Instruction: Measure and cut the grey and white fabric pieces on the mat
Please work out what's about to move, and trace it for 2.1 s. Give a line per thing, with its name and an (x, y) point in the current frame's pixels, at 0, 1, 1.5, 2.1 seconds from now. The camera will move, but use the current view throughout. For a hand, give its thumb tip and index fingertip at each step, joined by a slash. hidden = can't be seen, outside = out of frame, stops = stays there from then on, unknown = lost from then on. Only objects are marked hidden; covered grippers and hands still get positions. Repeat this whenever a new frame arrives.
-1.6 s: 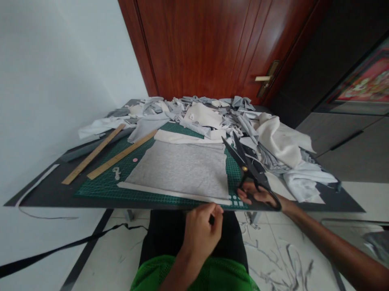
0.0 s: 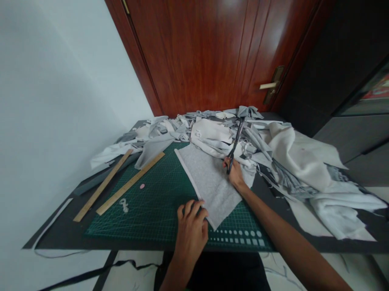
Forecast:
black tailor scissors: (233, 150) (229, 153) (222, 156) (218, 157)
left hand: (199, 220)/(209, 219) (203, 219)/(201, 225) (216, 202)/(216, 204) (190, 210)/(197, 200)
right hand: (226, 157)/(225, 166) (224, 160)/(225, 166) (217, 165)/(221, 168) (215, 166)/(219, 169)

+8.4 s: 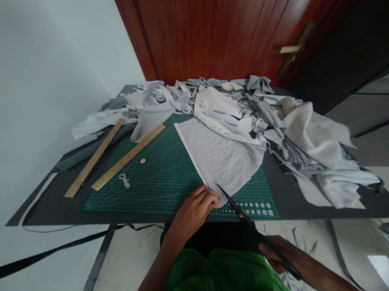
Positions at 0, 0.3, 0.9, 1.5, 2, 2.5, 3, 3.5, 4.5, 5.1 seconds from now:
black tailor scissors: (246, 217) (245, 217) (244, 218) (245, 217) (239, 210) (235, 206) stops
right hand: (257, 244)/(270, 261) (258, 243)/(272, 260) (257, 243)/(269, 258) (259, 243)/(270, 255) (248, 232)/(258, 250) (243, 225)/(252, 243) (245, 225)/(255, 243) (245, 225)/(258, 244) (247, 225)/(261, 242) (247, 226)/(262, 244)

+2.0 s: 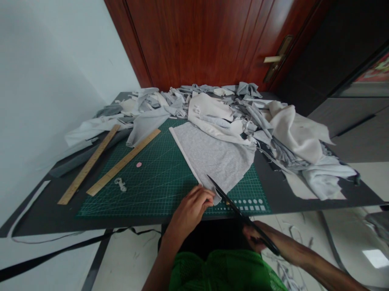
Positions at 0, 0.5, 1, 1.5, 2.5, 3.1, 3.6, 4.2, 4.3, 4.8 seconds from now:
right hand: (242, 227)/(253, 245) (237, 221)/(247, 238) (239, 220)/(249, 237) (239, 219)/(252, 238) (240, 220)/(255, 236) (241, 221)/(256, 239) (240, 222)/(252, 238) stops

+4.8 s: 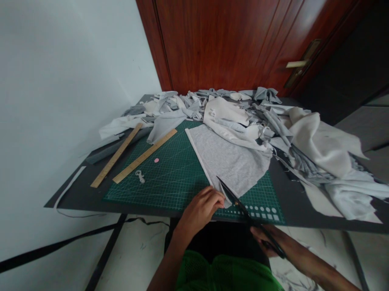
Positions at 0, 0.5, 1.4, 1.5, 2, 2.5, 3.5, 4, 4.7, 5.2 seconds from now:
black tailor scissors: (242, 208) (240, 206) (240, 202) (241, 201) (242, 199) (242, 200) (243, 200) (243, 199) (239, 200) (239, 201)
right hand: (252, 226)/(264, 243) (250, 224)/(258, 242) (247, 217)/(256, 236) (248, 217)/(257, 235) (251, 215)/(260, 231) (251, 217)/(260, 232) (252, 215)/(263, 230) (254, 215)/(264, 229) (246, 214)/(258, 229) (248, 216)/(260, 230)

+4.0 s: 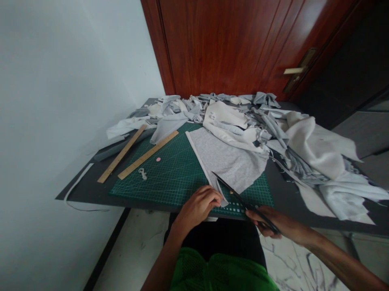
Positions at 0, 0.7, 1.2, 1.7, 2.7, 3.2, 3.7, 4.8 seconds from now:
black tailor scissors: (238, 196) (234, 198) (234, 198) (234, 198) (233, 199) (230, 195) (228, 193) (228, 191)
right hand: (246, 210)/(257, 225) (239, 210)/(252, 225) (241, 212)/(253, 227) (240, 212)/(252, 228) (240, 213)/(251, 229) (234, 205)/(242, 223) (233, 203)/(239, 222) (233, 202)/(241, 220)

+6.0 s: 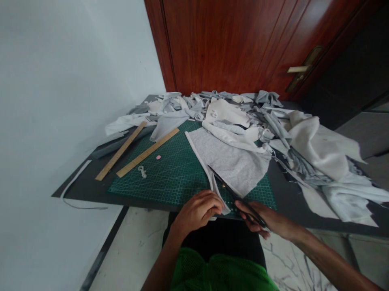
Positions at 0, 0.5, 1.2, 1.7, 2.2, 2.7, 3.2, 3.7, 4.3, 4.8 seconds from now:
right hand: (236, 201)/(244, 220) (236, 201)/(243, 220) (238, 200)/(249, 216) (238, 198)/(248, 214) (238, 199)/(250, 215) (237, 199)/(249, 215) (237, 198)/(252, 214) (237, 198)/(249, 214) (237, 199)/(248, 215) (234, 198)/(246, 217)

